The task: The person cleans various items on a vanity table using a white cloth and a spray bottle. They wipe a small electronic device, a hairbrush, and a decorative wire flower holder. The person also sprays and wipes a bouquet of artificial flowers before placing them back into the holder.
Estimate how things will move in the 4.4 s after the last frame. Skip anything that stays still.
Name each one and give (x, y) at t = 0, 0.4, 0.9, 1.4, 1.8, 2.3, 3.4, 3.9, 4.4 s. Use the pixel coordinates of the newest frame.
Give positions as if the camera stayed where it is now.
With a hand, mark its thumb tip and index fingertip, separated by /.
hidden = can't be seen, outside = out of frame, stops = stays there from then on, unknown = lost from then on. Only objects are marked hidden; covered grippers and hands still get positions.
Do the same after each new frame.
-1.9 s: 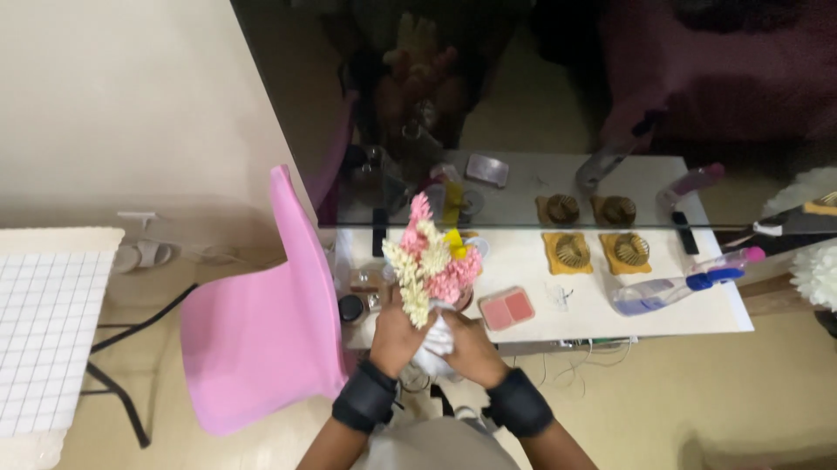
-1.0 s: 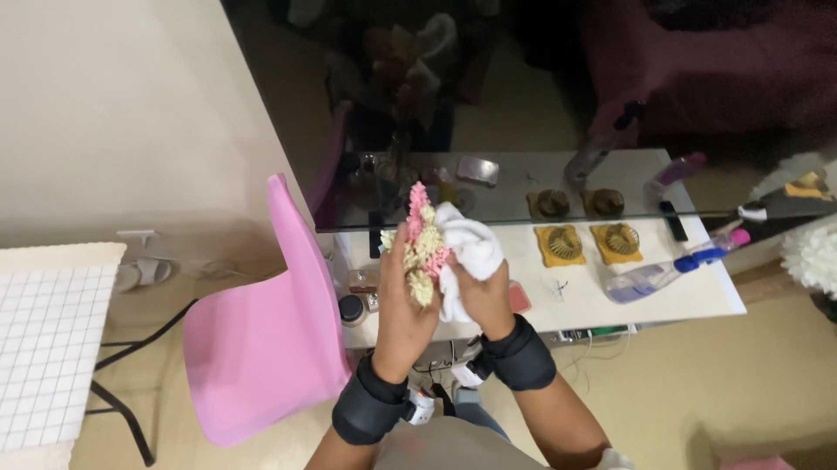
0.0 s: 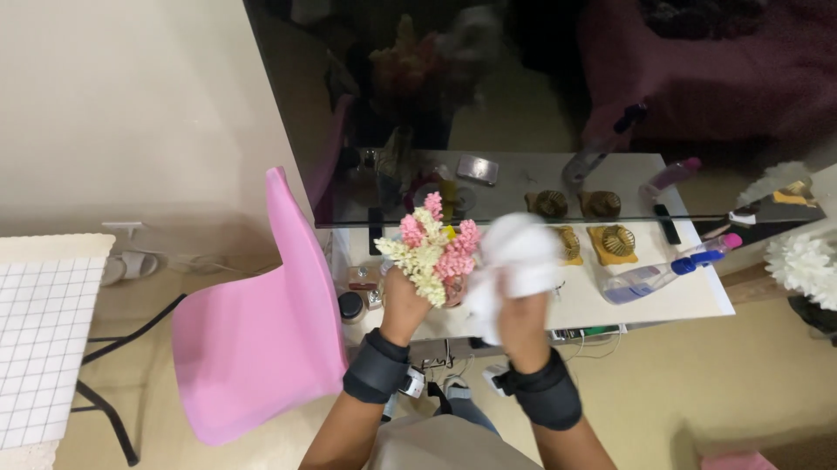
pink and cream artificial flower bouquet: (429, 255) (434, 249) (391, 226) (228, 259) (223, 279) (179, 274) (322, 197) (345, 198) (359, 199)
white cloth: (515, 265) (518, 278) (500, 307) (488, 290) (436, 322) (484, 339) (450, 402) (468, 412) (451, 402)
left hand: (440, 271)/(438, 250) (438, 276)/(442, 257) (407, 252)/(407, 232) (296, 242)/(316, 249) (274, 269)/(300, 270) (191, 276)/(240, 266) (409, 290)/(425, 268) (418, 295)/(426, 262) (432, 303)/(440, 278)
right hand: (535, 271)/(527, 252) (526, 280)/(526, 265) (505, 293)/(506, 278) (490, 293)/(490, 278) (440, 319)/(435, 288) (503, 300)/(504, 275) (436, 358)/(435, 368) (460, 371)/(448, 366) (443, 370)/(437, 371)

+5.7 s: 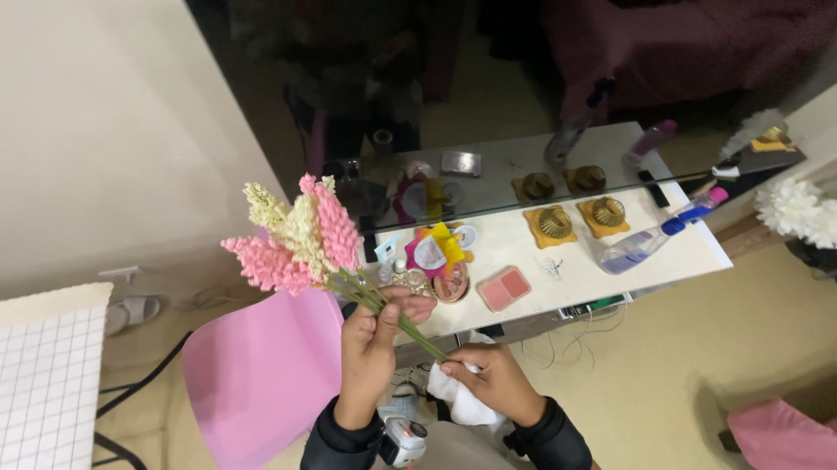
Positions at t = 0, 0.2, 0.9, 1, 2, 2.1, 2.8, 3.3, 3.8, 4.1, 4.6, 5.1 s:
pink and cream artificial flower bouquet: (319, 261) (308, 268) (442, 269) (462, 264) (505, 258) stops
white cloth: (460, 394) (480, 390) (563, 374) (583, 370) (617, 318) (618, 317) (643, 325) (662, 325) (695, 308) (661, 304) (644, 298) (639, 293)
left hand: (393, 302)/(407, 290) (391, 306)/(405, 303) (494, 314)/(493, 306) (501, 313)/(495, 308) (510, 281)/(505, 299) (508, 281)/(506, 302) (507, 282)/(505, 296) (511, 278)/(505, 288) (503, 285)/(500, 293) (428, 297)/(430, 295) (401, 283)/(369, 278) (400, 275)/(383, 273)
right hand: (445, 368)/(446, 363) (444, 381)/(446, 352) (532, 355)/(529, 346) (549, 350)/(545, 343) (577, 305)/(579, 297) (579, 306)/(579, 292) (606, 309)/(611, 297) (648, 298)/(647, 302) (691, 275)/(687, 266) (643, 280)/(668, 240) (624, 262)/(649, 238) (625, 253)/(646, 236)

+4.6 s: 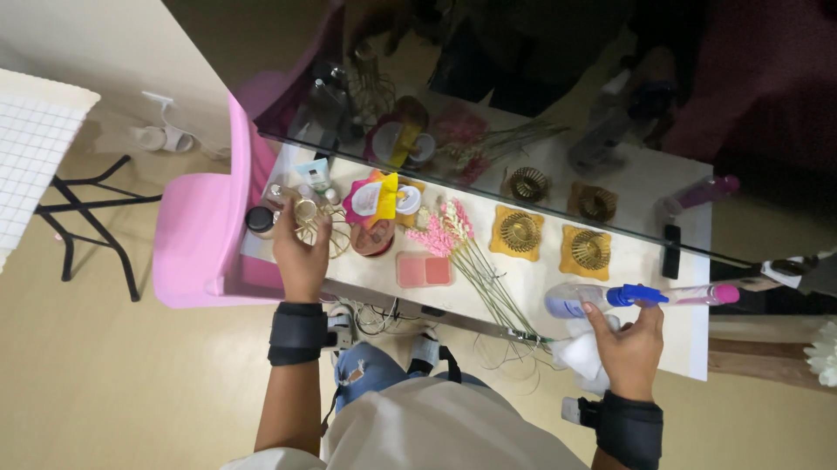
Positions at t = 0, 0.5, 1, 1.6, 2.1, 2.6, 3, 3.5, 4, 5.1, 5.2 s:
white cloth: (583, 355) (583, 348) (574, 341) (571, 338) (651, 414) outside outside outside outside (558, 386) (582, 369)
gold wire vase: (320, 228) (322, 230) (320, 227) (312, 244) (291, 260) (302, 261) (296, 280) (295, 297) (285, 307) (313, 296) (323, 290)
clear spray bottle with blue trigger: (588, 299) (591, 295) (590, 293) (597, 297) (681, 373) (455, 437) (308, 444) (259, 431) (288, 428) (597, 359) (620, 344)
left hand: (323, 217)/(291, 198) (322, 209)/(307, 199) (327, 222)/(306, 208) (287, 230)/(250, 208) (233, 242)/(207, 215) (241, 242)/(236, 223) (240, 257)/(239, 238) (252, 270)/(241, 246) (237, 274)/(230, 248) (289, 283)/(271, 261) (305, 280)/(287, 261)
right hand: (584, 307)/(631, 296) (592, 299)/(631, 293) (589, 297)/(619, 282) (605, 298)/(660, 298) (728, 405)/(741, 408) (488, 440)/(534, 397) (323, 452)/(342, 377) (285, 453)/(274, 395) (313, 454)/(307, 407) (596, 354)/(652, 341) (630, 339)/(693, 335)

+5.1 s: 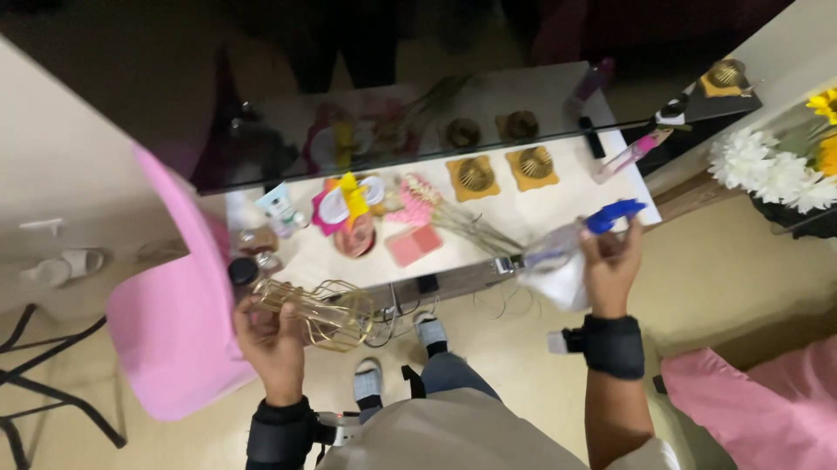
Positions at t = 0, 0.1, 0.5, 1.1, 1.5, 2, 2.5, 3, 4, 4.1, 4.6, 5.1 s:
white cloth: (558, 278) (569, 257) (547, 230) (575, 246) (593, 258) (549, 267) (371, 271) (414, 286) (416, 285) (420, 271) (453, 246) (449, 238)
gold wire vase: (320, 311) (328, 300) (363, 271) (370, 256) (372, 252) (357, 265) (350, 271) (320, 272) (334, 301) (338, 292) (410, 261) (435, 220)
clear spray bottle with blue trigger: (578, 235) (587, 218) (561, 187) stops
left hand: (294, 306)/(268, 294) (308, 297)/(283, 287) (338, 266)/(313, 259) (358, 255)/(333, 243) (358, 255)/(336, 241) (344, 266)/(322, 254) (380, 279)/(351, 259) (284, 288)/(244, 282) (318, 320)/(277, 319) (325, 314)/(285, 316) (381, 284)/(350, 282) (391, 236)/(361, 230)
right hand: (573, 237)/(607, 206) (591, 215)/(631, 188) (571, 187)/(602, 164) (578, 219)/(618, 178) (583, 211)/(624, 193) (551, 220)/(561, 215) (367, 287)/(372, 231) (423, 291)/(419, 270) (417, 279)/(408, 264) (412, 267)/(401, 257) (450, 251)/(441, 229) (457, 232)/(442, 211)

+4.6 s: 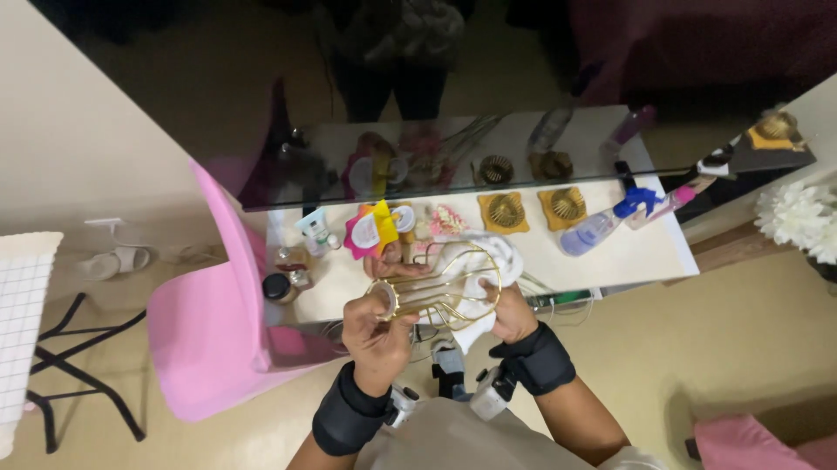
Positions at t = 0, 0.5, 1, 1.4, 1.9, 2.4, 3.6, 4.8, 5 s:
pink and cream artificial flower bouquet: (452, 228) (452, 228) (452, 228) (452, 228) (452, 228) (452, 228) (456, 237) (560, 165) (564, 172)
white cloth: (481, 277) (478, 269) (518, 244) (503, 264) (483, 275) (433, 265) (272, 268) (295, 253) (278, 262)
gold wire vase: (441, 290) (468, 254) (460, 250) (478, 252) (447, 262) (337, 253) (331, 286) (336, 271) (335, 274)
left hand: (411, 309)/(382, 304) (426, 265)/(398, 257) (429, 237)/(410, 215) (516, 258)/(488, 227) (478, 277)/(464, 252) (341, 253)/(349, 236) (337, 284)/(307, 274) (367, 282)/(317, 251) (320, 283)/(296, 265)
right hand: (479, 282)/(471, 259) (487, 264)/(474, 241) (514, 247)/(514, 222) (498, 277)/(485, 222) (447, 275)/(444, 234) (447, 272)/(458, 244) (494, 271)/(501, 251) (451, 238)/(443, 239) (459, 245)/(449, 245)

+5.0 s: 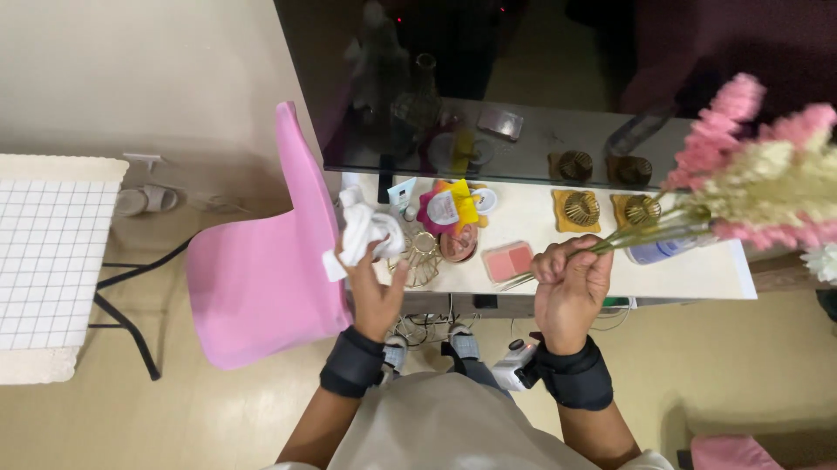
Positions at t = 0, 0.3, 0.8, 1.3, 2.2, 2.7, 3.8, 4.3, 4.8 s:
pink and cream artificial flower bouquet: (726, 196) (705, 189) (592, 136) (574, 107) (593, 122) (523, 115) (458, 198) stops
white cloth: (365, 235) (344, 263) (375, 283) (386, 289) (388, 290) stops
gold wire vase: (420, 258) (420, 258) (420, 258) (420, 250) (419, 253) (421, 253) (428, 251) (429, 253) (433, 243)
left hand: (405, 263)/(381, 240) (332, 264)/(322, 258) (366, 275)/(376, 275) (423, 253)/(415, 227) (421, 257)/(418, 234) (424, 257)/(422, 233) (422, 257)/(421, 231) (429, 262)/(423, 229) (418, 262)/(417, 230)
right hand: (587, 252)/(575, 250) (540, 241)/(530, 240) (475, 198)/(465, 198) (477, 190)/(460, 198) (485, 196)/(468, 200) (462, 200)/(448, 208) (435, 238)/(433, 240) (444, 242)/(443, 236) (421, 253)/(431, 232)

